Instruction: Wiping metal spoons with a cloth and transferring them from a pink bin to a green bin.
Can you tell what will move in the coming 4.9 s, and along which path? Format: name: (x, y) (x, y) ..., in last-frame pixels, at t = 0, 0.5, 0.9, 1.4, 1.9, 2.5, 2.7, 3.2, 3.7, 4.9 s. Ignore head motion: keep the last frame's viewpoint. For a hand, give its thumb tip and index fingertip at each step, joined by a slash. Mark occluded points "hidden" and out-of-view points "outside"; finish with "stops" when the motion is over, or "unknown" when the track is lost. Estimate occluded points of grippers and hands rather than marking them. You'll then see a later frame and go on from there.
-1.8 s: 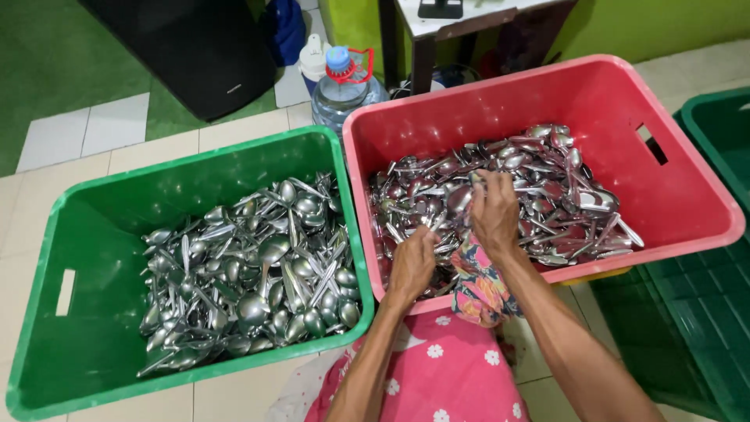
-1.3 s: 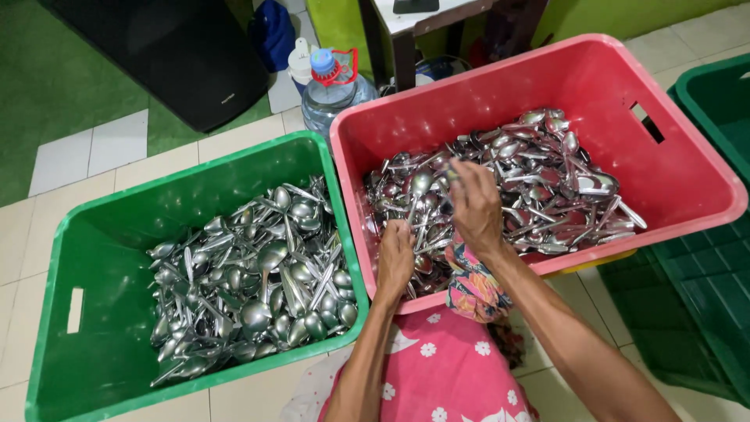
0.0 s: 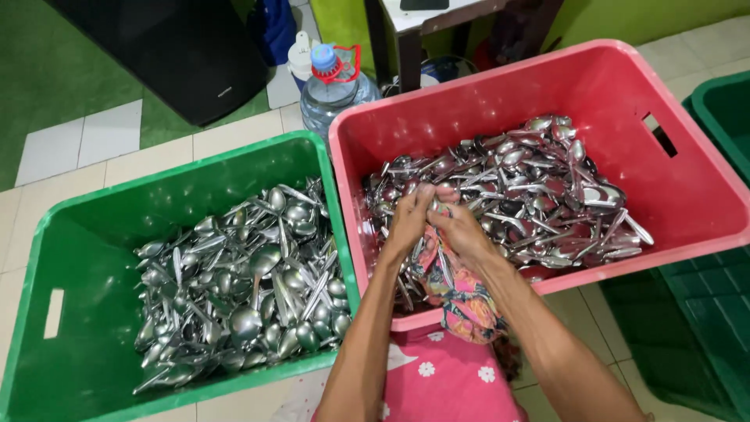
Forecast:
floral cloth: (459, 293) (468, 299) (473, 308) (486, 288) (466, 298) (471, 278) (473, 269) (471, 295) (471, 292) (475, 310)
metal spoon: (438, 217) (411, 215) (419, 242) (392, 228) (399, 181) (449, 198) (455, 188) (436, 174) (455, 208) (420, 213)
left hand: (438, 185)/(452, 196) (392, 174)/(403, 167) (387, 174)/(422, 161) (360, 182)/(369, 188) (409, 181)/(419, 171) (442, 207)/(450, 227) (443, 208)/(453, 213) (428, 198)/(436, 184) (416, 180)/(422, 187) (409, 183)/(425, 174)
right hand: (418, 208)/(423, 217) (427, 254)/(436, 265) (416, 203)/(406, 187) (403, 262)/(392, 239) (419, 213)/(440, 221) (476, 167)/(468, 147) (494, 173)/(497, 160) (438, 192)/(436, 190) (443, 195)/(441, 197) (420, 207)/(412, 190)

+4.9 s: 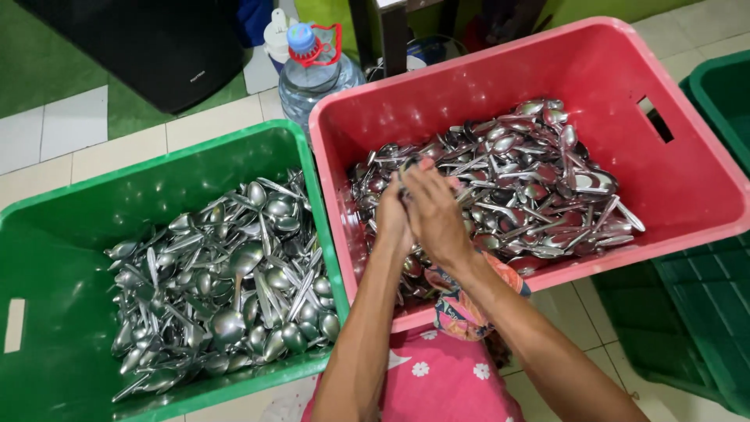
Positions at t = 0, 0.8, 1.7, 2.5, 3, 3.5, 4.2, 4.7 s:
floral cloth: (466, 305) (480, 266) (480, 265) (473, 277) (470, 291) (471, 283) stops
metal spoon: (410, 205) (267, 253) hidden hidden hidden hidden hidden hidden
metal spoon: hidden hidden hidden (416, 200) (424, 220) (438, 217) (423, 218) (431, 218)
left hand: (399, 173)/(416, 163) (321, 165)/(310, 159) (464, 198)/(464, 193) (395, 233)/(399, 218) (410, 231)/(422, 244) (417, 240)/(427, 255) (408, 233)/(423, 241) (417, 237)/(423, 241)
right hand: (410, 199)/(402, 181) (524, 165)/(513, 155) (505, 188)/(508, 152) (490, 188)/(491, 164) (432, 203)/(438, 192) (457, 186)/(458, 179) (431, 193)/(427, 177) (452, 181)/(449, 167)

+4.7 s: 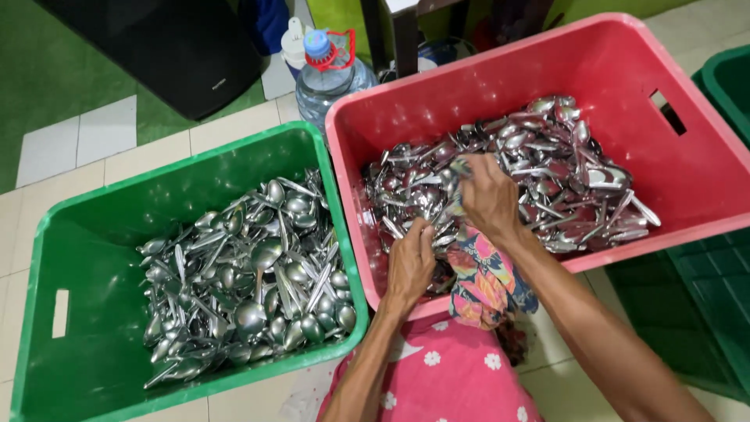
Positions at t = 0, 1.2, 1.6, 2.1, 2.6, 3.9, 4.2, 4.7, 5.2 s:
floral cloth: (483, 275) (472, 271) (465, 285) (476, 291) (490, 285) (475, 281) (473, 279) (476, 282) (475, 261)
metal spoon: (443, 211) (445, 174) (416, 194) (418, 207) (390, 205) (410, 197) (419, 177) (429, 174) (435, 176)
left hand: (429, 229)/(436, 233) (417, 183)/(404, 191) (398, 166)/(417, 162) (398, 147)/(435, 147) (356, 165)/(372, 169) (395, 171)/(393, 172) (423, 175)/(431, 174) (428, 189)/(444, 192) (426, 195)/(428, 184)
right hand: (464, 175)/(460, 161) (444, 168)/(445, 177) (423, 210)/(416, 221) (418, 187)/(411, 161) (413, 245)/(405, 217) (430, 232)/(446, 212) (434, 205)/(445, 206) (439, 181)/(428, 160) (467, 156)/(474, 146)

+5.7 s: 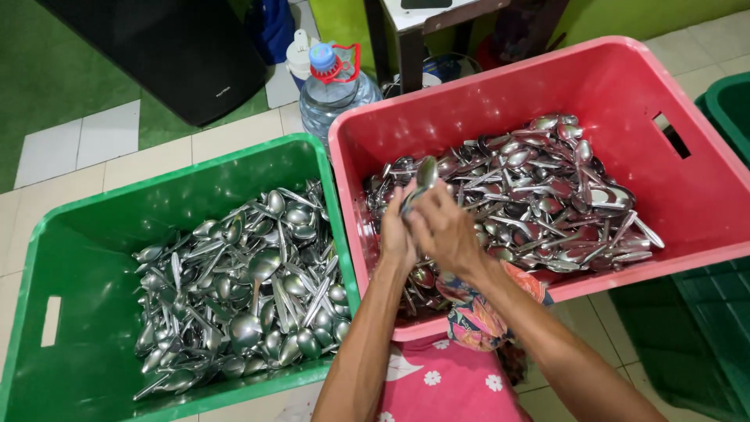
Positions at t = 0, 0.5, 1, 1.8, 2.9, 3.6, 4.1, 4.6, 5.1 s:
floral cloth: (480, 311) (478, 303) (490, 301) (478, 299) (497, 275) (491, 291) (480, 295) (480, 277) (474, 292)
metal spoon: (422, 185) (408, 221) (402, 197) (370, 207) hidden hidden hidden hidden hidden
metal spoon: hidden hidden hidden hidden hidden (417, 196) (436, 213) (451, 214) (454, 191)
left hand: (399, 185)/(421, 174) (398, 191)/(399, 179) (391, 189)/(394, 171) (365, 144)/(365, 129) (453, 211)/(446, 206) (408, 221)/(421, 233) (425, 237)/(437, 254) (433, 238)/(445, 252) (445, 221)/(450, 254)
right hand: (412, 210)/(412, 207) (454, 202)/(449, 193) (407, 237)/(395, 221) (458, 229)/(449, 229) (508, 196)/(522, 165) (468, 198)/(464, 188) (457, 193)/(462, 180) (489, 176)/(491, 171) (437, 197)/(440, 210)

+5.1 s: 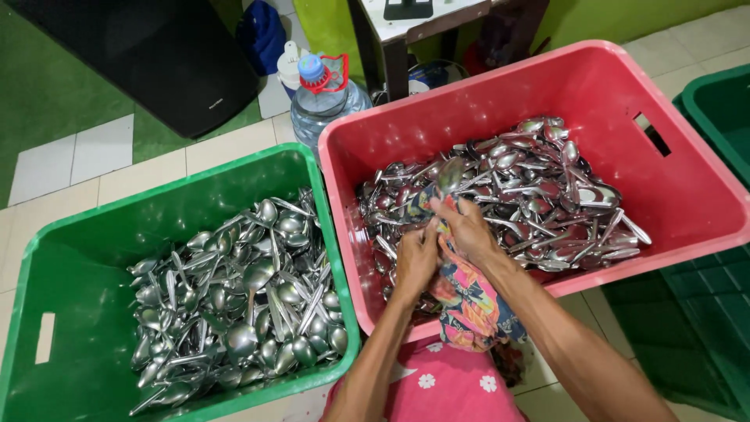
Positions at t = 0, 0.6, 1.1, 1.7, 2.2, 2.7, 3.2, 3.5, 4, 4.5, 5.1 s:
floral cloth: (469, 293) (484, 293) (474, 307) (471, 315) (471, 320) (469, 318) (459, 303) (461, 312) (468, 319) (472, 322) (470, 315)
metal spoon: (445, 193) (459, 182) (401, 213) (403, 216) (386, 208) (401, 212) (398, 205) (387, 223) (400, 218) (392, 223) (417, 208)
left hand: (438, 223)/(444, 256) (449, 261)/(443, 269) (379, 172)/(401, 168) (383, 176)/(412, 167) (356, 176)/(365, 181) (395, 182)/(407, 170) (371, 171)/(386, 162) (345, 171)/(361, 165) (375, 181)/(390, 186) (355, 181)/(368, 182) (394, 180)/(417, 195)
right hand: (429, 200)/(433, 213) (450, 186)/(453, 202) (405, 242)/(409, 263) (409, 219)/(398, 204) (416, 245)/(426, 245) (404, 216)/(400, 196) (411, 230)/(419, 242) (402, 246)/(421, 266) (407, 240)/(412, 235) (416, 247)/(421, 247) (433, 213)/(429, 209)

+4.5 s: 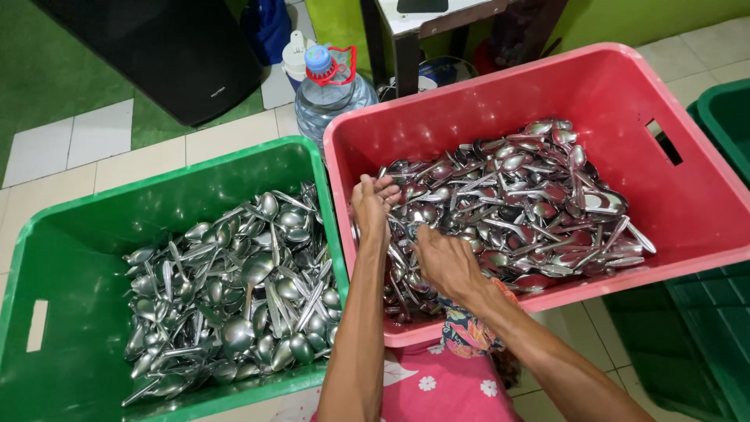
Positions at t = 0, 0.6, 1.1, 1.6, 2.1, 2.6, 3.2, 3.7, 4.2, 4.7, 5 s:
floral cloth: (473, 324) (472, 317) (470, 305) (469, 317) (475, 283) (479, 288) (480, 292) stops
metal spoon: (396, 220) (423, 206) (441, 200) (396, 194) hidden hidden hidden hidden hidden hidden hidden
metal spoon: hidden hidden hidden hidden hidden hidden hidden hidden (398, 212) (390, 184) (394, 181)
left hand: (360, 176)/(373, 177) (401, 176)/(423, 192) (436, 201)/(438, 194) (386, 177)/(387, 173) (252, 197)/(217, 170) (418, 219)/(412, 214) (415, 229)/(411, 226) (409, 225)/(407, 219) (379, 231)/(387, 222) (367, 228)/(372, 219) (371, 226)/(377, 216)
right hand: (420, 245)/(425, 246) (440, 212)/(435, 208) (450, 194)/(449, 186) (414, 234)/(424, 234) (495, 184)/(496, 199) (486, 190)/(493, 201) (473, 196)/(479, 202) (475, 192)/(477, 191) (468, 194)/(471, 192) stops

